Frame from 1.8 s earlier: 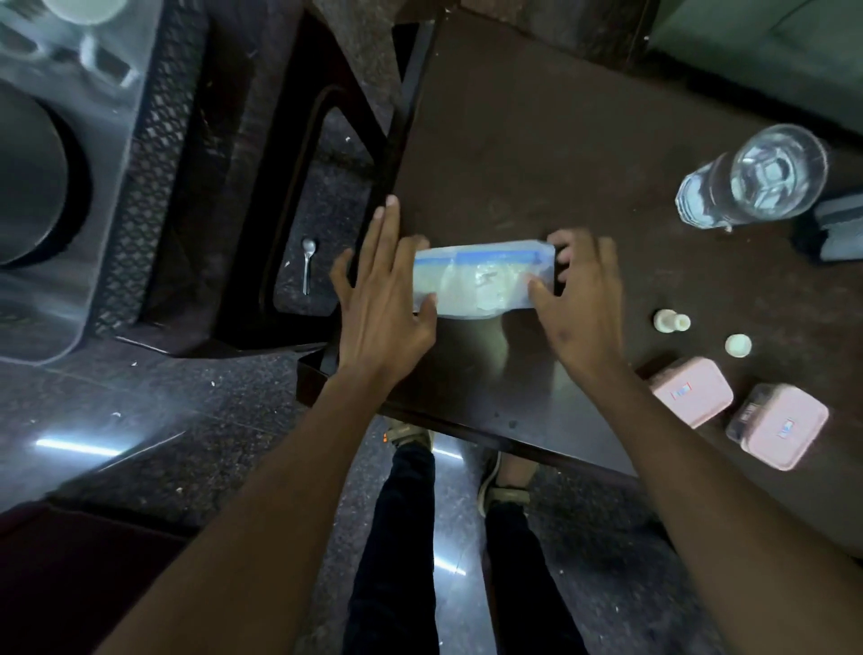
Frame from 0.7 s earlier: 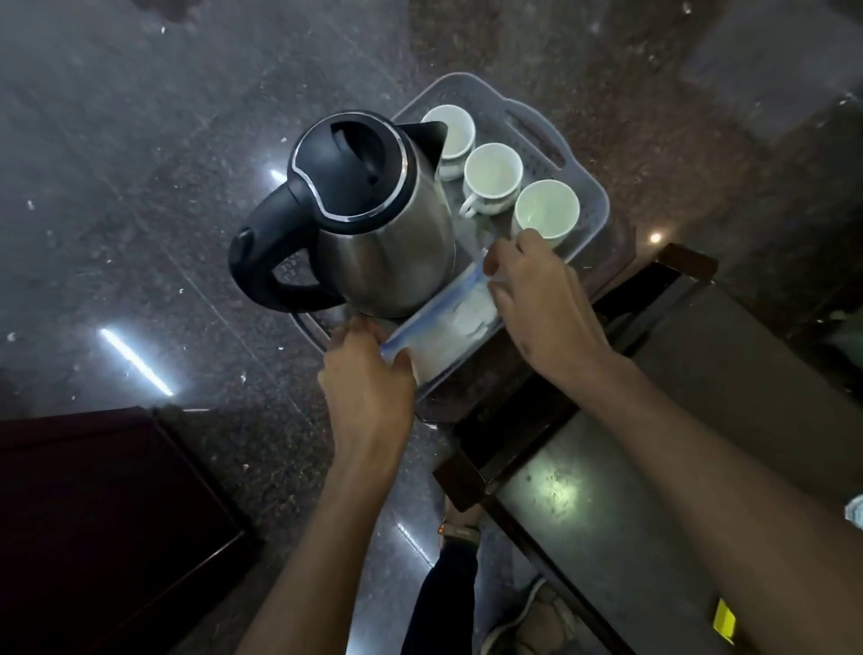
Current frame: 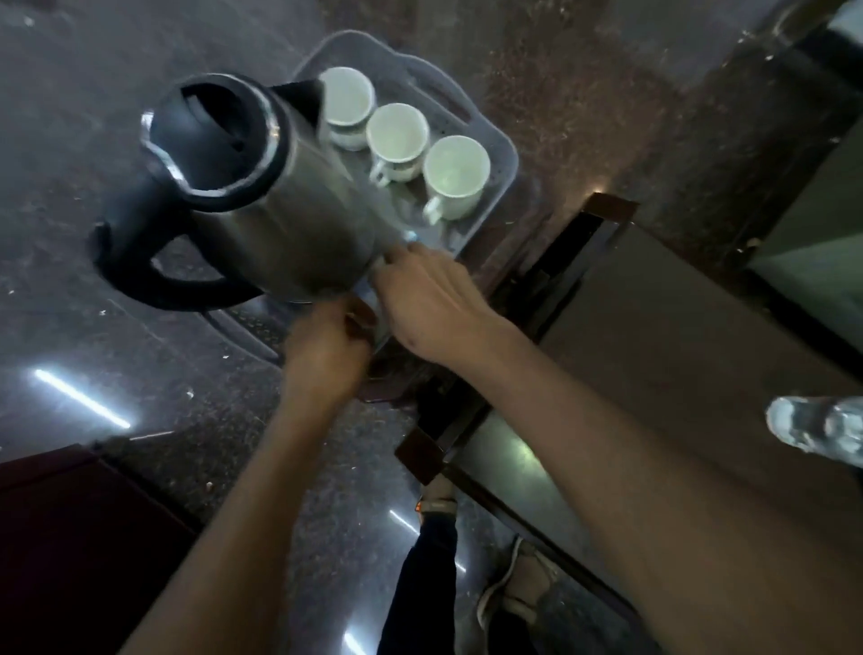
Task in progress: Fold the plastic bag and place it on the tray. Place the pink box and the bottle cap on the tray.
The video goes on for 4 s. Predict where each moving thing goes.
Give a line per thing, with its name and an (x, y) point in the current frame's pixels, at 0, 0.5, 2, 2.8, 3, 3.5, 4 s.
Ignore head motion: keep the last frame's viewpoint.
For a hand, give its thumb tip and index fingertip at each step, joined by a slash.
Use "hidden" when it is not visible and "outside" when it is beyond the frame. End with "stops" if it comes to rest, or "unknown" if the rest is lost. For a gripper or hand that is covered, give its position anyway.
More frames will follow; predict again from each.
clear zip bag with blue strip: (376, 300) hidden (339, 323) (339, 323) (339, 323) (339, 323) hidden
pink lidded box: hidden (818, 623) (656, 326) (401, 251) (410, 245) (400, 242) (400, 242)
pink lidded box: hidden (784, 617) (784, 617) (784, 617) (784, 617) (784, 617) (761, 601)
left hand: (357, 333)/(366, 323) (542, 389)/(541, 380) (620, 383)/(600, 297) (381, 311)/(366, 248) (395, 289)/(372, 232) (676, 472)/(666, 401) outside/(781, 648)
right hand: (389, 290)/(382, 281) (611, 443)/(600, 414) (684, 348)/(690, 285) (442, 257)/(420, 245) (446, 276)/(431, 257) (763, 507)/(740, 453) outside

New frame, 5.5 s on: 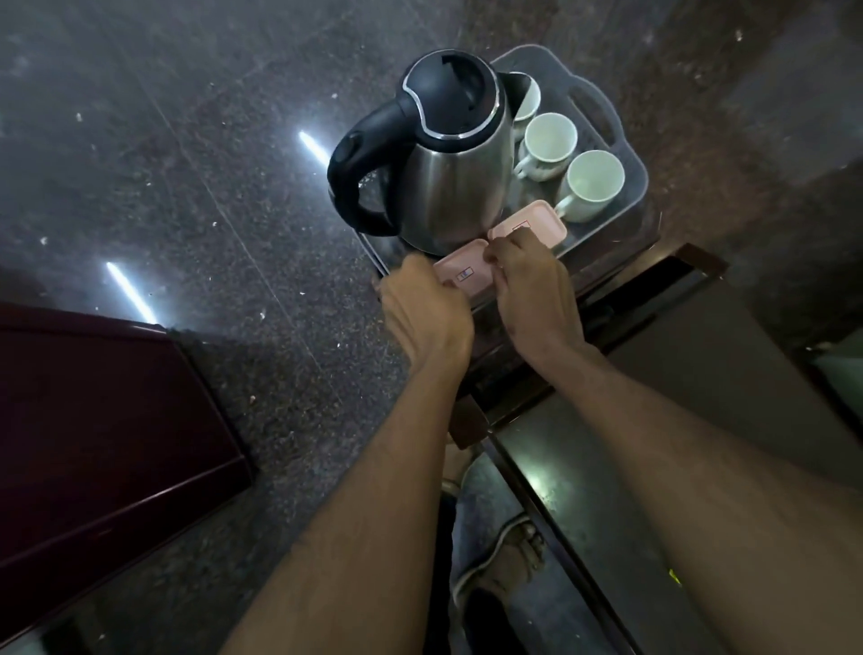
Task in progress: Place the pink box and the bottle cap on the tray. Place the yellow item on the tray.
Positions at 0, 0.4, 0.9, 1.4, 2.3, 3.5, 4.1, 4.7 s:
small white bottle-shaped cap: (764, 582) (764, 582) (764, 582) (764, 582) (764, 582) (753, 558) (382, 236) (414, 262)
round white bottle cap: (807, 643) (807, 643) (807, 643) (807, 643) (807, 643) (788, 613) (617, 173) (516, 191)
left hand: (435, 284)/(431, 275) (445, 285)/(437, 280) (708, 409)/(690, 381) (788, 609)/(795, 572) outside/(862, 503) (745, 560)/(774, 554) (406, 238)/(388, 224) (420, 263)/(402, 250)
right hand: (501, 268)/(495, 256) (504, 289)/(499, 281) (734, 484)/(733, 444) outside outside (785, 617)/(798, 603) (607, 189)/(608, 164) (607, 231)/(601, 203)

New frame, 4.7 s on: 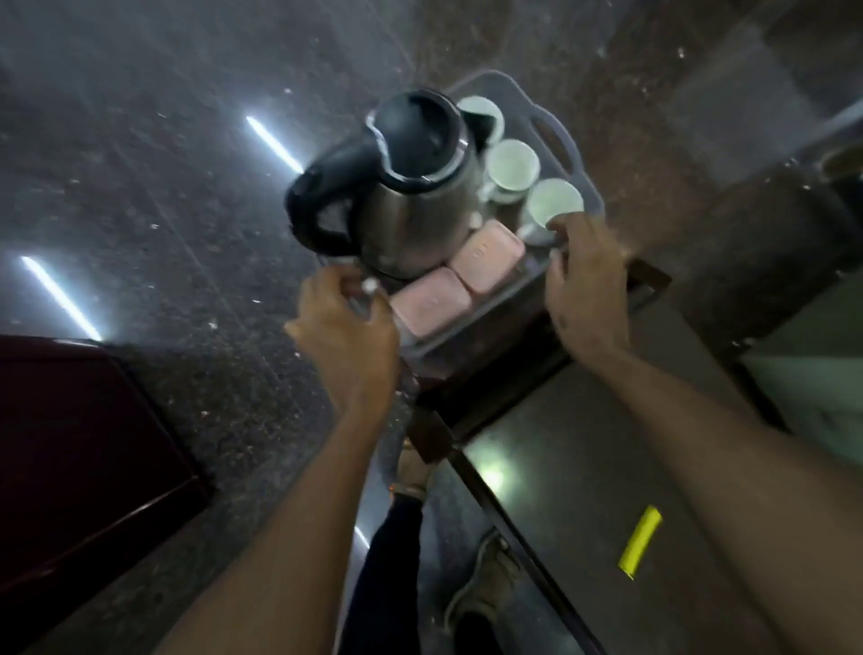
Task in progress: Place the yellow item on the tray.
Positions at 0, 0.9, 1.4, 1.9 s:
yellow strip: (639, 542) (644, 546) (608, 351) (447, 264)
left hand: (377, 293)/(358, 279) (630, 579)/(618, 556) (583, 391)/(578, 371) (425, 304)/(423, 285)
right hand: (559, 258)/(553, 230) (677, 550)/(664, 525) (646, 360)/(638, 333) (480, 249)/(472, 241)

